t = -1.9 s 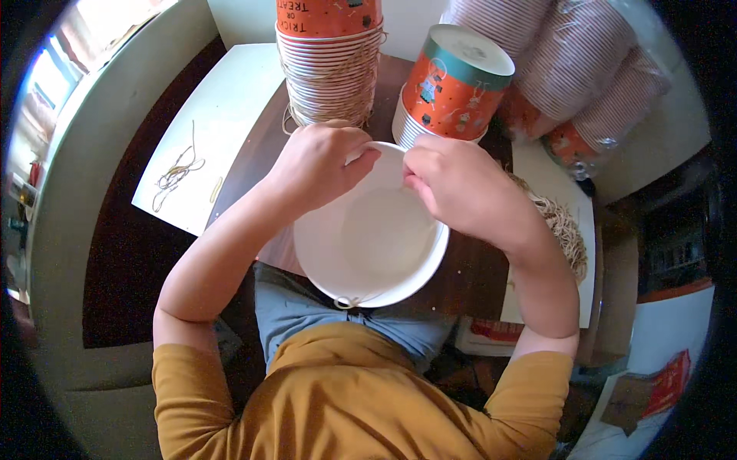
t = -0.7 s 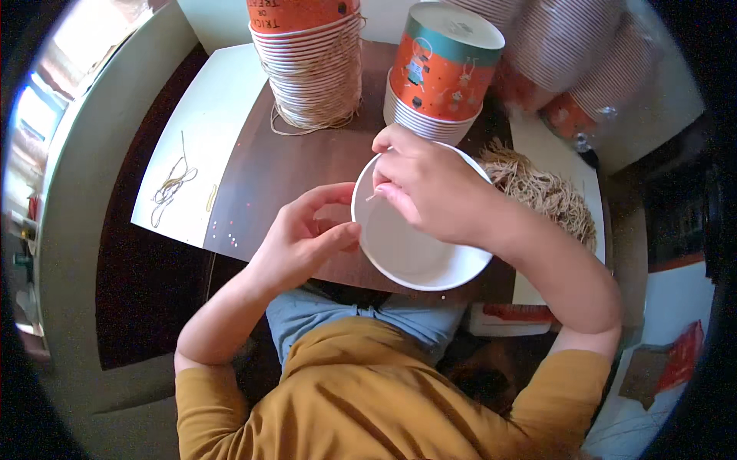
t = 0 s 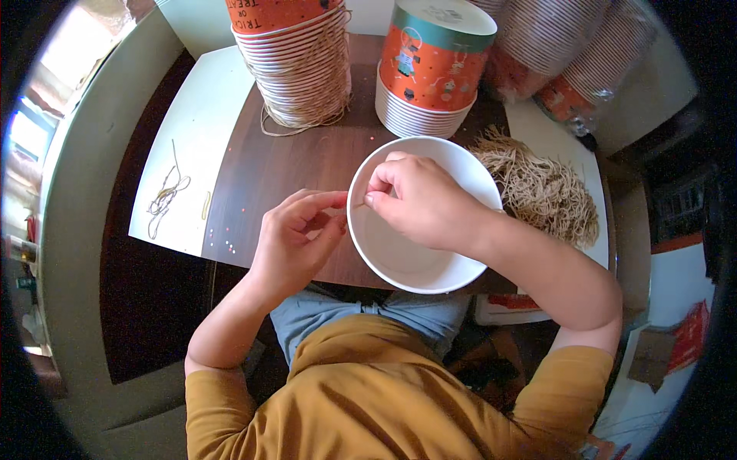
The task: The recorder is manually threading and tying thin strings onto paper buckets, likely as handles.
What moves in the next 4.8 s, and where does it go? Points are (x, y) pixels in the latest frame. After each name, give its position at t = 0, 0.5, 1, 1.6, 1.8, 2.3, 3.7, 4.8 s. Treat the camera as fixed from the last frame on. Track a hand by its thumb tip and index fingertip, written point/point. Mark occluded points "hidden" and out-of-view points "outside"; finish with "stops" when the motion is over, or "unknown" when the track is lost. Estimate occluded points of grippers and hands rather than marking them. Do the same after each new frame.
orange paper bucket with white inside: (424, 215) (424, 215) (423, 215) (399, 235) (403, 250) (402, 228) (299, 156) (275, 162)
thin beige string: (363, 205) (361, 204) (352, 207) (352, 250) (338, 250) (331, 227) (306, 221) (275, 214)
left hand: (339, 221)/(346, 199) (340, 220)/(347, 199) (340, 218)/(340, 210) (323, 233)/(337, 234) (336, 250)/(348, 241) (327, 235)/(345, 234) (307, 234)/(302, 228) (279, 232)/(273, 227)
right hand: (369, 199)/(383, 200) (370, 195)/(379, 204) (357, 206)/(368, 206) (370, 252)/(377, 238) (335, 249)/(337, 233) (359, 251)/(357, 234) (330, 229)/(327, 221) (289, 237)/(287, 231)

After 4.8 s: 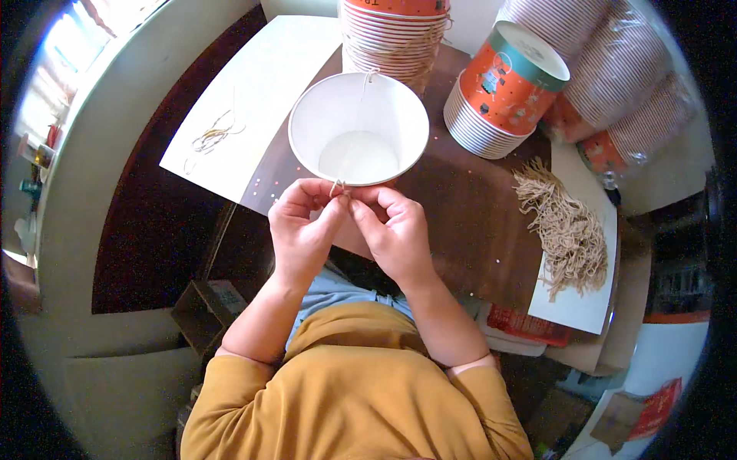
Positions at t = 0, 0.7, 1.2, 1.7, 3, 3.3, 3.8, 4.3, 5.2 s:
orange paper bucket with white inside: (358, 130) (332, 136) (339, 137) (336, 140) (382, 143) (394, 150) (412, 171) outside outside
thin beige string: (343, 178) (331, 148) (334, 148) (330, 173) (368, 146) (334, 151) (326, 177) hidden hidden
left hand: (342, 196)/(337, 190) (334, 209)/(332, 198) (337, 214)/(338, 207) (317, 210)/(314, 206) (335, 185)/(340, 186) (289, 159)/(307, 168) (283, 154)/(309, 152) unknown
right hand: (351, 202)/(348, 198) (357, 199)/(348, 194) (359, 198)/(349, 204) (363, 204)/(353, 207) (337, 202)/(350, 196) (355, 218)/(360, 194) (446, 142)/(452, 137) unknown

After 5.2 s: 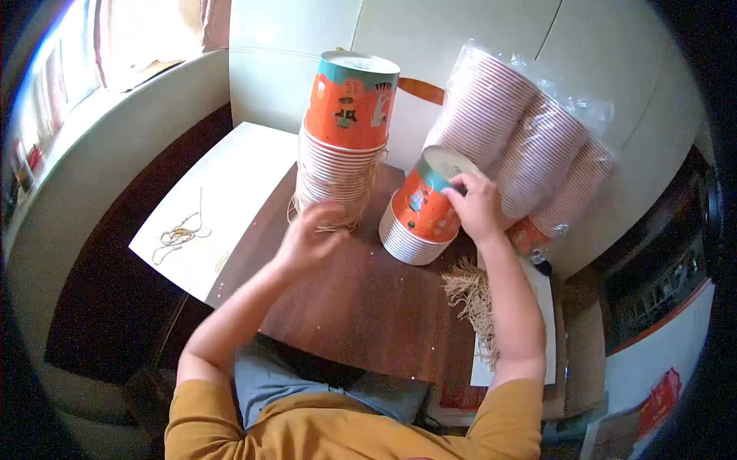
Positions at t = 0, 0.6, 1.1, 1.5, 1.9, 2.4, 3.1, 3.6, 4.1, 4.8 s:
orange paper bucket with white inside: (433, 195) (465, 152) (466, 153) (505, 115) (480, 221) (370, 287) (382, 296) stops
orange paper bucket with skeleton print: hidden (452, 170) (455, 176) (450, 179) (432, 199) stops
thin beige string: hidden hidden hidden hidden hidden (477, 297) (516, 219) (468, 245) (451, 271) (383, 249)
left hand: (341, 232)/(336, 205) (368, 287)/(360, 255) (424, 177)/(430, 187) (410, 194)/(414, 205) (385, 224)/(379, 214) (341, 335)/(359, 322) (410, 290)/(417, 259) (408, 280)/(407, 260) (412, 301)/(413, 301) (366, 260)/(377, 244)
right hand: (446, 189)/(454, 181) (496, 139)/(507, 135) (498, 130)/(506, 125) (552, 87)/(562, 84) (549, 258)/(543, 246) (475, 292)/(477, 295) (531, 220)/(520, 222) (489, 243)/(480, 250) (490, 257)/(483, 264) (381, 254)/(380, 230)

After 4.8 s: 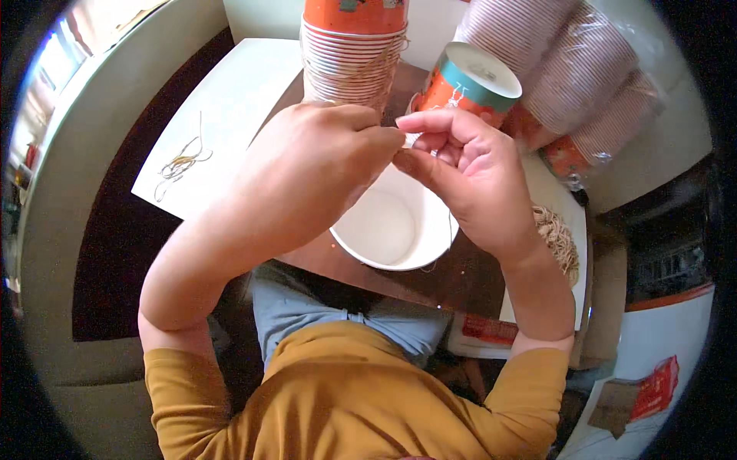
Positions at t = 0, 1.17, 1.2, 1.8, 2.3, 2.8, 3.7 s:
orange paper bucket with white inside: (391, 216) (375, 217) (374, 218) (381, 226) (375, 227) (359, 237) (393, 226)
thin beige string: (403, 147) (445, 222) (445, 223) (428, 198) (426, 209) (406, 222) (419, 186)
left hand: (380, 162)/(395, 140) (302, 238)/(315, 175) (303, 238)/(315, 176) (330, 164)/(346, 155) (319, 182)/(332, 163) (330, 172)/(321, 169) (330, 217)/(335, 186)
right hand: (400, 153)/(399, 123) (436, 216)/(440, 215) (435, 218)/(439, 217) (435, 197)/(437, 198) (435, 208)/(437, 212) (418, 220)/(422, 224) (431, 190)/(434, 182)

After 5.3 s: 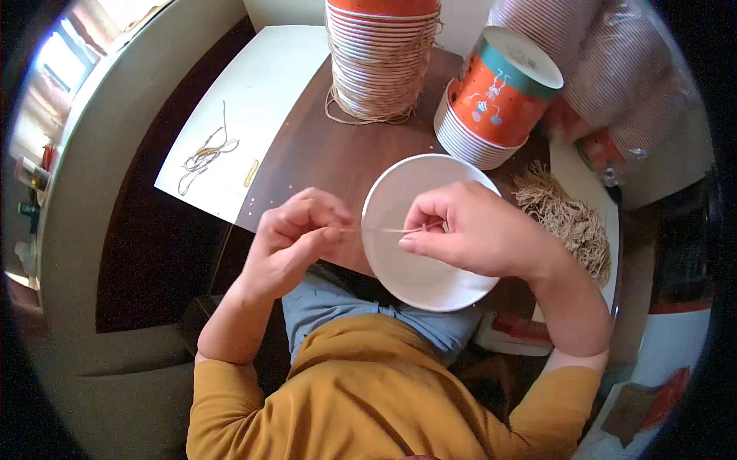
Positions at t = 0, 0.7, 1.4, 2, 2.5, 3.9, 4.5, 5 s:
orange paper bucket with white inside: (432, 232) (432, 232) (456, 232) (461, 215) (414, 171) (347, 165) (349, 154) (374, 158)
thin beige string: (386, 230) (394, 239) (386, 302) (403, 254) (390, 246) (357, 238) (360, 246) (336, 254)
left hand: (336, 230)/(340, 239) (384, 258)/(390, 245) (378, 255)/(374, 247) (394, 259)/(389, 251) (386, 251)/(381, 247) (351, 258)/(352, 250) (340, 255)/(343, 248) (331, 251)/(324, 247)
right hand: (403, 245)/(417, 240) (385, 329)/(379, 288) (402, 246)/(400, 240) (421, 272)/(423, 269) (403, 256)/(406, 244) (369, 235)/(353, 232) (373, 234)/(362, 226) (331, 247)/(327, 225)

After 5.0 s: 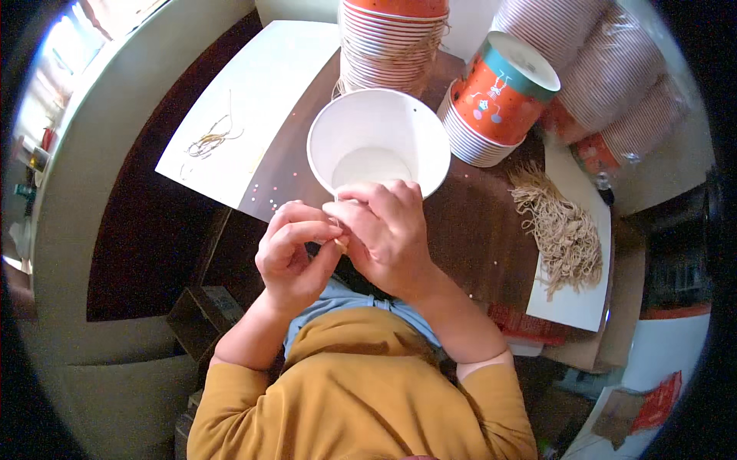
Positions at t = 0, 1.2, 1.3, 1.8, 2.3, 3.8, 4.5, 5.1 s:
orange paper bucket with white inside: (379, 149) (485, 220) (495, 224) (495, 224) (495, 224) (502, 226) (497, 200) (494, 243)
thin beige string: (341, 239) (410, 208) (475, 246) (578, 184) (488, 243) (450, 194) (429, 203) (434, 220)
left hand: (338, 235)/(333, 229) (292, 128)/(295, 126) (345, 145)/(344, 134) (454, 160)/(451, 126) (436, 190)/(443, 183) (439, 191)/(447, 180) (406, 203)/(405, 205) (435, 224)/(441, 228)
right hand: (338, 230)/(336, 207) (536, 256)/(533, 225) (525, 217)/(523, 171) (657, 106)/(622, 89) (473, 203)/(473, 200) (461, 198)/(459, 197) (478, 258)/(479, 210) (438, 226)/(447, 213)

